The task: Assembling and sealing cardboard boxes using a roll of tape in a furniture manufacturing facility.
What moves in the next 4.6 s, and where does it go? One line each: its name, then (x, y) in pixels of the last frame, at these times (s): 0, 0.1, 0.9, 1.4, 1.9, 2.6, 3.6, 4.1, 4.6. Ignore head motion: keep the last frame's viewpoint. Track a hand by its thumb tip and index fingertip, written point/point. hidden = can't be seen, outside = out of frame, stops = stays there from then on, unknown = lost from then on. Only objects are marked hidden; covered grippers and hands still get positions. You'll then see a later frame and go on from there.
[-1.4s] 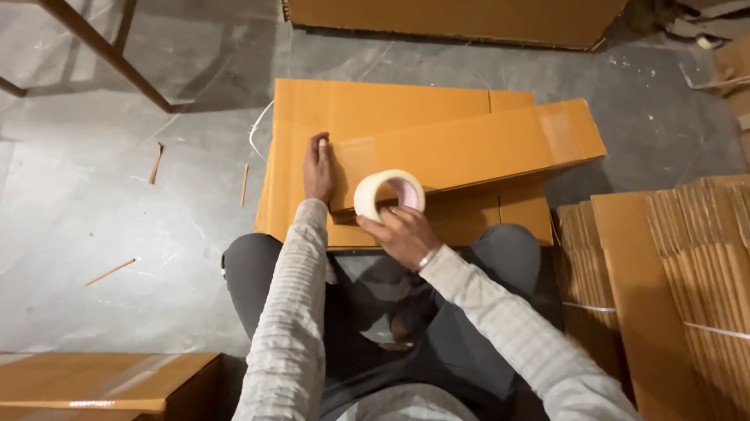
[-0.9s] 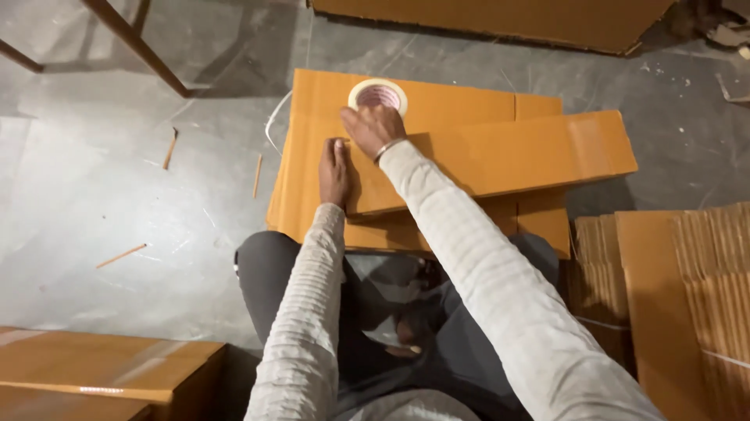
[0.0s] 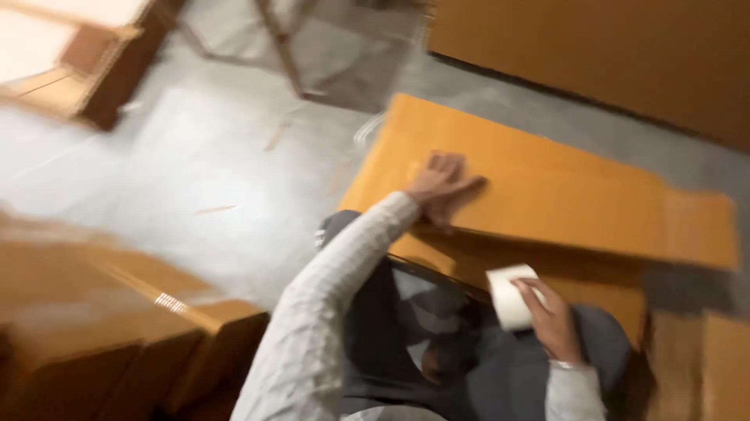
roll of clear packing tape: (513, 296) (515, 294) (516, 283) (510, 275) (524, 258) (553, 269) outside (621, 167) (733, 106)
long narrow taped cardboard box: (568, 213) (546, 205) (186, 213) (153, 247) (217, 244) stops
large cardboard carton printed EMPTY BOX: (504, 158) (504, 158) (504, 158) (504, 158) (504, 158) (485, 200) (480, 194) (509, 201) (529, 179)
left hand: (446, 234)/(484, 175) (441, 231)/(481, 168) (221, 239)/(222, 247) (264, 255)/(241, 241) (323, 179)/(311, 164) (455, 260)/(477, 242) (490, 175)/(506, 166) (475, 191)/(525, 152) (501, 195)/(493, 180)
right hand: (521, 287)/(512, 284) (521, 283)/(512, 280) (523, 269)/(519, 269) (519, 262)/(516, 262) (550, 259)/(542, 250) (572, 264)/(565, 256) outside (607, 202)/(610, 176) (668, 185)/(679, 149)

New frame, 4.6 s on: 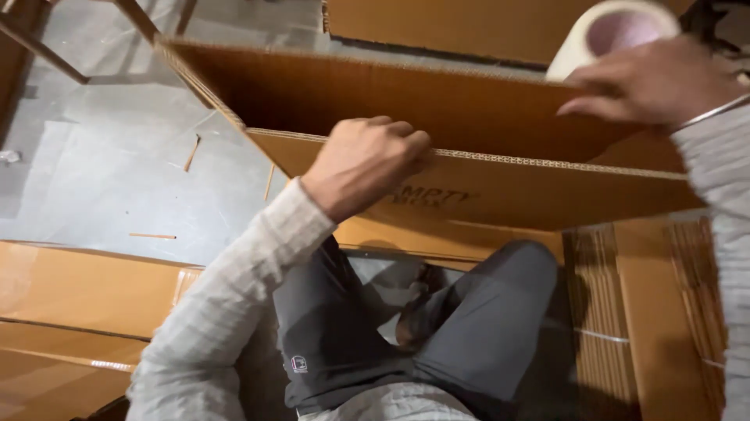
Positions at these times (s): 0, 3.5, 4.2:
roll of clear packing tape: (612, 42) hidden (681, 85)
large cardboard carton printed EMPTY BOX: (457, 146) hidden (498, 170)
left hand: (427, 165)/(416, 152) (184, 153)/(180, 151) (299, 110)/(302, 109)

